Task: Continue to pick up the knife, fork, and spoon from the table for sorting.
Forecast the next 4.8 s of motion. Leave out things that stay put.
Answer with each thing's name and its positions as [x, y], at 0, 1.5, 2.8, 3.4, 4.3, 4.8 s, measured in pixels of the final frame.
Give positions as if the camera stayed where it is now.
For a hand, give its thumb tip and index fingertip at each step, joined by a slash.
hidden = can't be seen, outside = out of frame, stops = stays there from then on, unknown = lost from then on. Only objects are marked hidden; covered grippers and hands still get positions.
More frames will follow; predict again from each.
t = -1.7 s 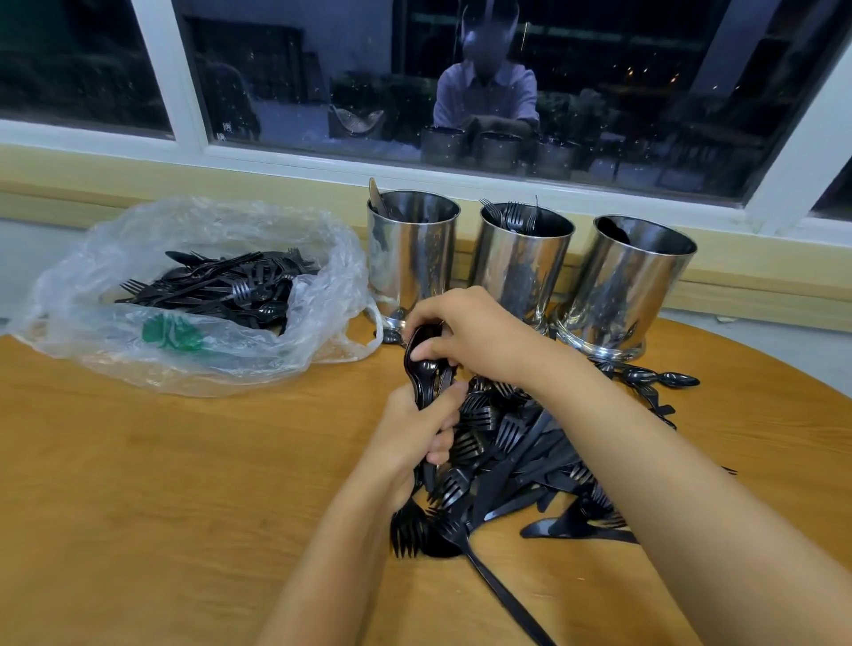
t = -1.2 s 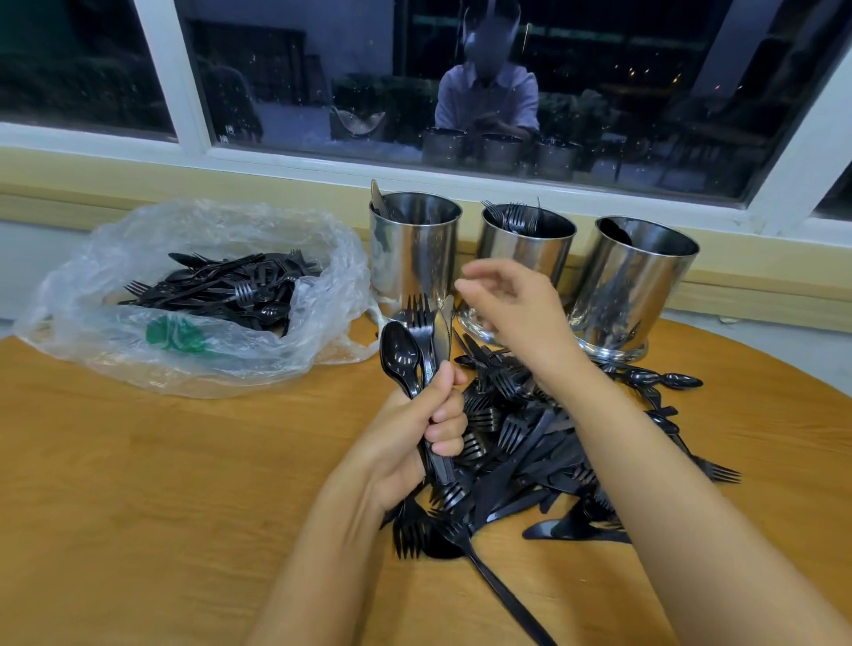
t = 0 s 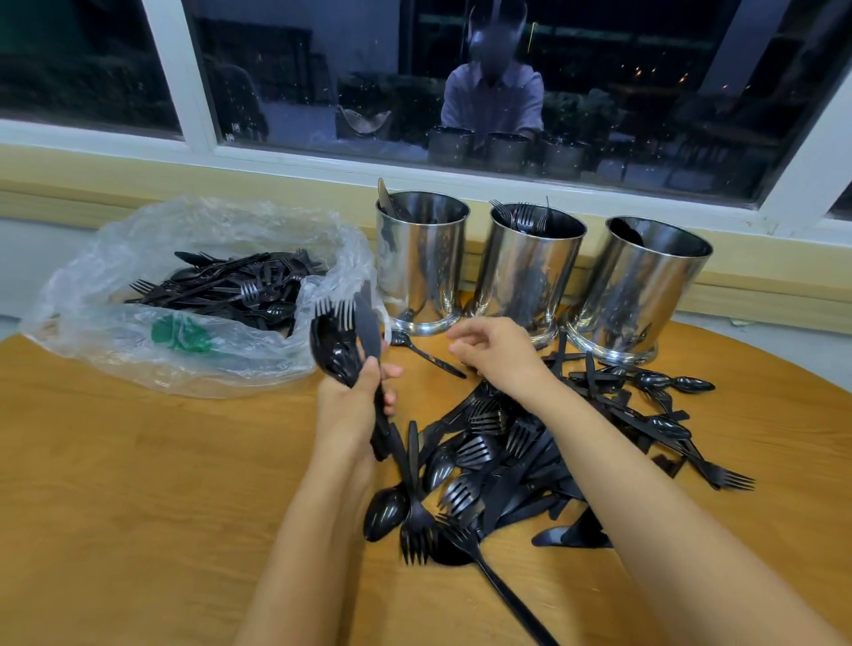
bundle of black plastic cutlery: [354, 366] [425, 403] [416, 391] [407, 386] [468, 426] [408, 395]
black plastic knife: [370, 346] [436, 376] [430, 368] [416, 364] hidden hidden
black plastic fork: hidden hidden hidden [494, 345] [496, 416] hidden
left hand: [374, 357]/[395, 357] [444, 370]/[461, 374] [431, 370]/[450, 367] [419, 370]/[437, 366] [490, 392]/[515, 407] [427, 376]/[442, 373]
right hand: [451, 343]/[444, 333] [518, 402]/[509, 381] [520, 361]/[518, 356] [540, 351]/[532, 362] [482, 363]/[489, 356] [540, 425]/[522, 393]

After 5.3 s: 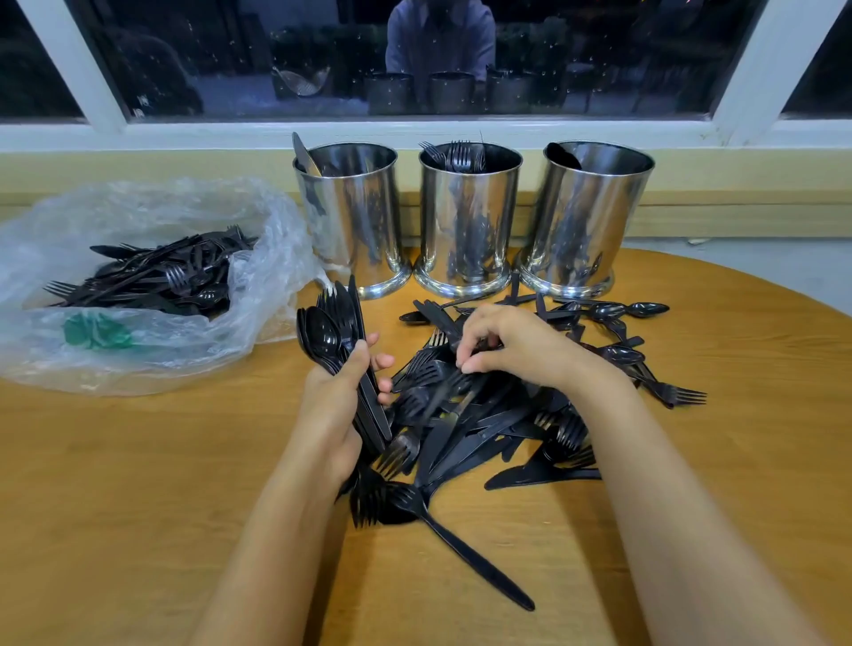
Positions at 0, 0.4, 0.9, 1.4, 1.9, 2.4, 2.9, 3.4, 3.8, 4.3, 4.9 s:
bundle of black plastic cutlery: [346, 362] [346, 363] [357, 368] [413, 384] [314, 347] [328, 354] [332, 356] [334, 359] [353, 366] [391, 374] [383, 372]
black plastic fork: [433, 406] [497, 270] [461, 314] [436, 378] hidden hidden hidden hidden hidden hidden hidden
black plastic spoon: hidden hidden hidden hidden hidden hidden hidden [415, 308] [424, 332] [385, 372] hidden
left hand: [363, 338]/[381, 333] [363, 340]/[382, 335] [380, 340]/[397, 337] [442, 363]/[459, 365] [331, 326]/[344, 315] [342, 331]/[353, 319] [344, 334]/[357, 323] [347, 335]/[361, 326] [372, 337]/[388, 331] [427, 352]/[437, 350] [417, 357]/[425, 352]
right hand: [459, 369]/[455, 367] [471, 272]/[479, 247] [478, 260]/[467, 241] [417, 314]/[416, 292] [446, 333]/[439, 324] [448, 333]/[436, 322] [441, 355]/[418, 334] [441, 312]/[430, 302] [432, 286]/[419, 304] [404, 302]/[427, 272] [416, 317]/[417, 279]

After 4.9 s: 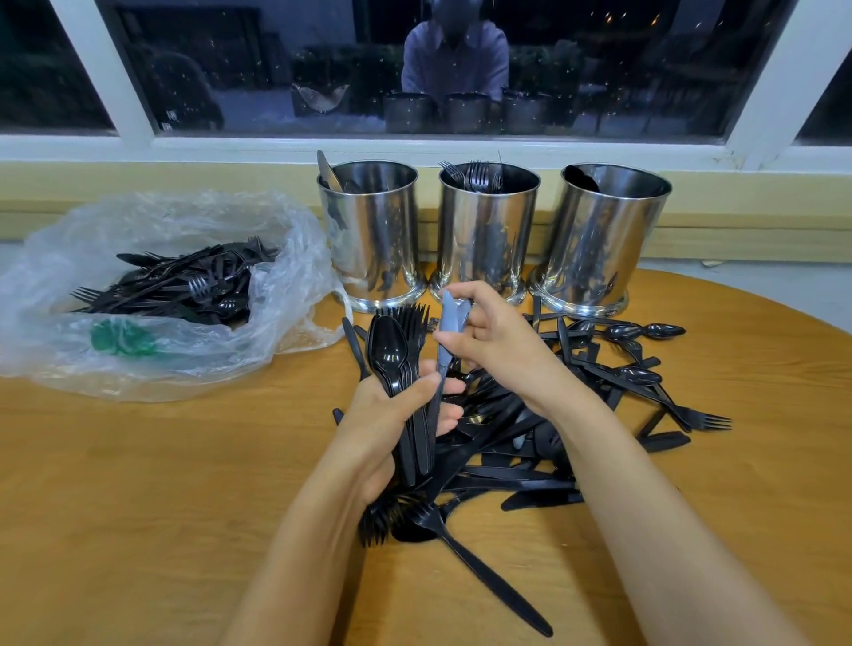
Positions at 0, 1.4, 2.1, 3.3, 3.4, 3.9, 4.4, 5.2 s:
bundle of black plastic cutlery: [402, 386] [365, 574] [394, 541] [341, 537] [352, 531] [375, 525] [343, 528] [374, 525]
black plastic knife: [443, 360] [388, 519] hidden hidden hidden hidden hidden hidden
black plastic knife: hidden [572, 513] [499, 456] [357, 497] [368, 492] hidden hidden hidden
black plastic knife: hidden hidden hidden [499, 387] [519, 344] [433, 513] hidden hidden
black plastic knife: hidden hidden hidden hidden hidden hidden [528, 436] [434, 474]
left hand: [436, 373]/[443, 368] [408, 529]/[419, 524] [427, 515]/[435, 491] [377, 507]/[391, 490] [387, 506]/[403, 488] [407, 496]/[431, 483] [379, 495]/[393, 472] [411, 493]/[421, 472]
right hand: [435, 333]/[438, 296] [625, 525]/[628, 524] [535, 516]/[531, 505] [523, 393]/[531, 391] [535, 381]/[546, 386] [444, 529]/[455, 534] [546, 446]/[533, 414] [467, 500]/[472, 504]

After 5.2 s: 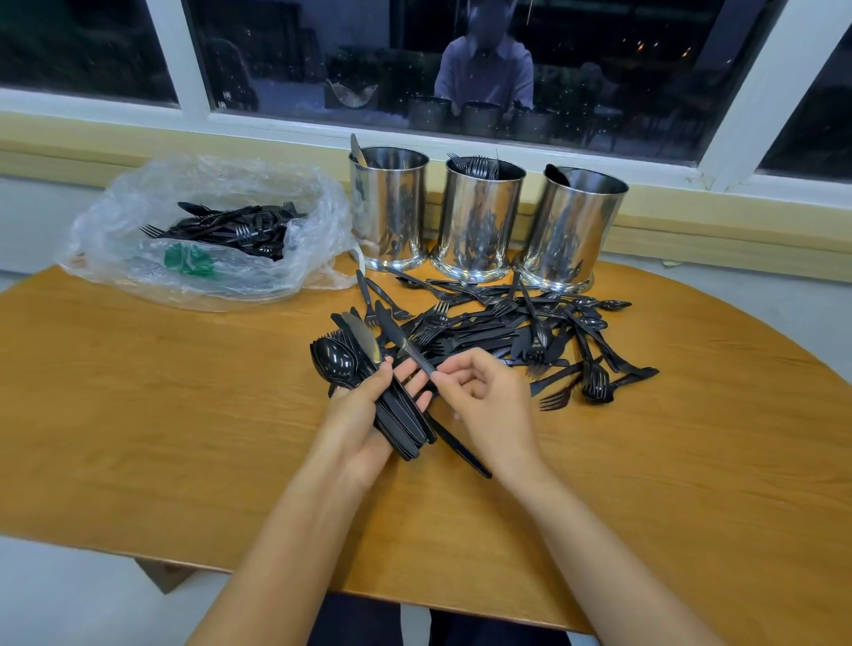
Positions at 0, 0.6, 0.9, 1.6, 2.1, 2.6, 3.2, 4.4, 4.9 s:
bundle of black plastic cutlery: [369, 386] [348, 385] [358, 386] [380, 386] [364, 377] [352, 362] [377, 310] [408, 326] [409, 328]
black plastic knife: hidden [478, 360] [479, 358] [448, 346] [375, 345] hidden hidden hidden hidden
black plastic knife: hidden hidden hidden hidden hidden hidden hidden [513, 288] [507, 246]
left hand: [397, 368]/[405, 357] [376, 363]/[379, 365] [386, 365]/[389, 365] [409, 368]/[418, 361] [386, 347]/[401, 354] [379, 339]/[381, 348] [398, 289]/[404, 298] [435, 311]/[440, 311] [439, 304]/[439, 313]
right hand: [435, 373]/[437, 375] [517, 362]/[504, 342] [514, 358]/[501, 348] [444, 339]/[449, 336] [458, 338]/[454, 339] [419, 363]/[409, 355] [522, 236]/[517, 228] [514, 293]/[519, 288] [517, 234]/[516, 230]

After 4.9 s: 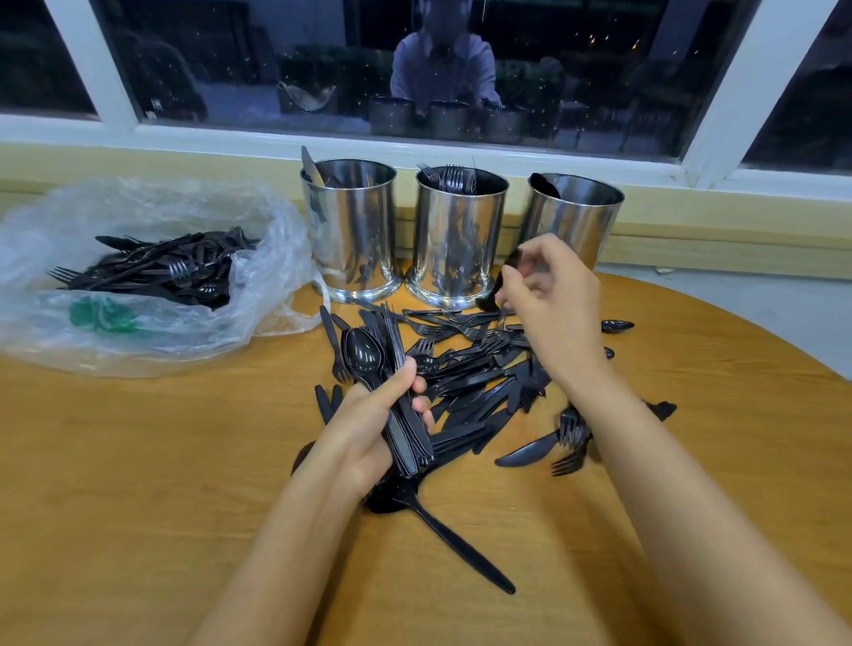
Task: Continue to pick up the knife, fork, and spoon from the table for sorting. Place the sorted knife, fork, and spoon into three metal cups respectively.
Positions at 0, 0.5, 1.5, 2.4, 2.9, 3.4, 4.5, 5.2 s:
bundle of black plastic cutlery: [387, 392] [383, 395] [353, 374] [366, 381] [294, 338] [249, 244] [330, 224] [352, 241]
black plastic knife: [501, 282] [427, 397] hidden hidden hidden hidden hidden hidden
bunch of black plastic knives: hidden hidden hidden hidden [379, 322] [396, 187] [330, 174] [330, 174]
bunch of black plastic forks: hidden hidden hidden hidden hidden hidden [373, 252] [469, 181]
left hand: [422, 358]/[423, 368] [386, 332]/[424, 366] [393, 349]/[390, 354] [415, 354]/[422, 367] [356, 320]/[375, 327] [300, 248]/[314, 247] [393, 229]/[418, 253] [394, 238]/[421, 261]
right hand: [511, 266]/[511, 264] [433, 397]/[424, 381] [507, 326]/[490, 320] [364, 318]/[375, 312] [329, 263]/[344, 306] [397, 113]/[396, 141] [335, 208]/[341, 222] [470, 123]/[469, 149]

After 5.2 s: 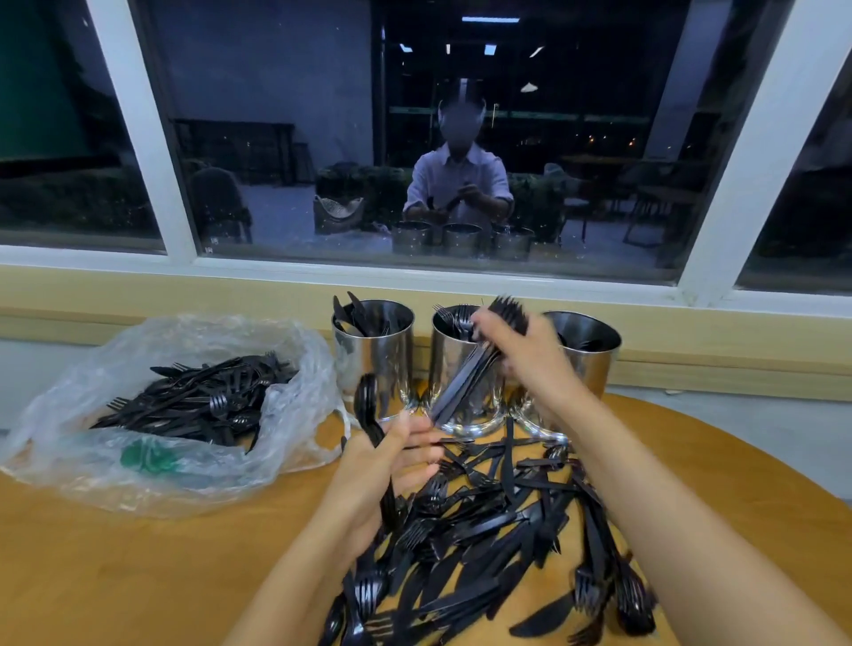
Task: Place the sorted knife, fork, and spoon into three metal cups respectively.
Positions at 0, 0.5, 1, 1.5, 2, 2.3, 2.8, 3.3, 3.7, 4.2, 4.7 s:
bundle of black plastic cutlery: [377, 442] [395, 419] [432, 413] [543, 382] [585, 321] [578, 341] stops
bunch of black plastic forks: [477, 362] [480, 312] [470, 323] stops
black plastic knife: hidden hidden hidden [506, 459] [506, 459] [508, 430] [482, 413] [428, 439] [468, 468] [478, 530] [373, 444]
black plastic fork: hidden hidden hidden hidden hidden hidden hidden [483, 457] [508, 454] [445, 528] [355, 445]
left hand: [412, 411]/[435, 425] [413, 404]/[416, 418] [443, 408]/[457, 413] [487, 427]/[484, 408] [509, 435]/[501, 426] [512, 442]/[504, 430] [495, 406]/[491, 402] [458, 446]/[451, 442] [461, 549]/[460, 502] [463, 536]/[496, 544] [376, 463]/[393, 453]
right hand: [477, 314]/[476, 333] [469, 298]/[479, 305] [433, 360]/[431, 376] [568, 336]/[561, 330] [599, 294]/[595, 297] [559, 324]/[570, 307] [541, 413]/[534, 409] [499, 452]/[486, 450] [525, 438]/[521, 442] [483, 488]/[484, 480] [455, 446]/[455, 445]

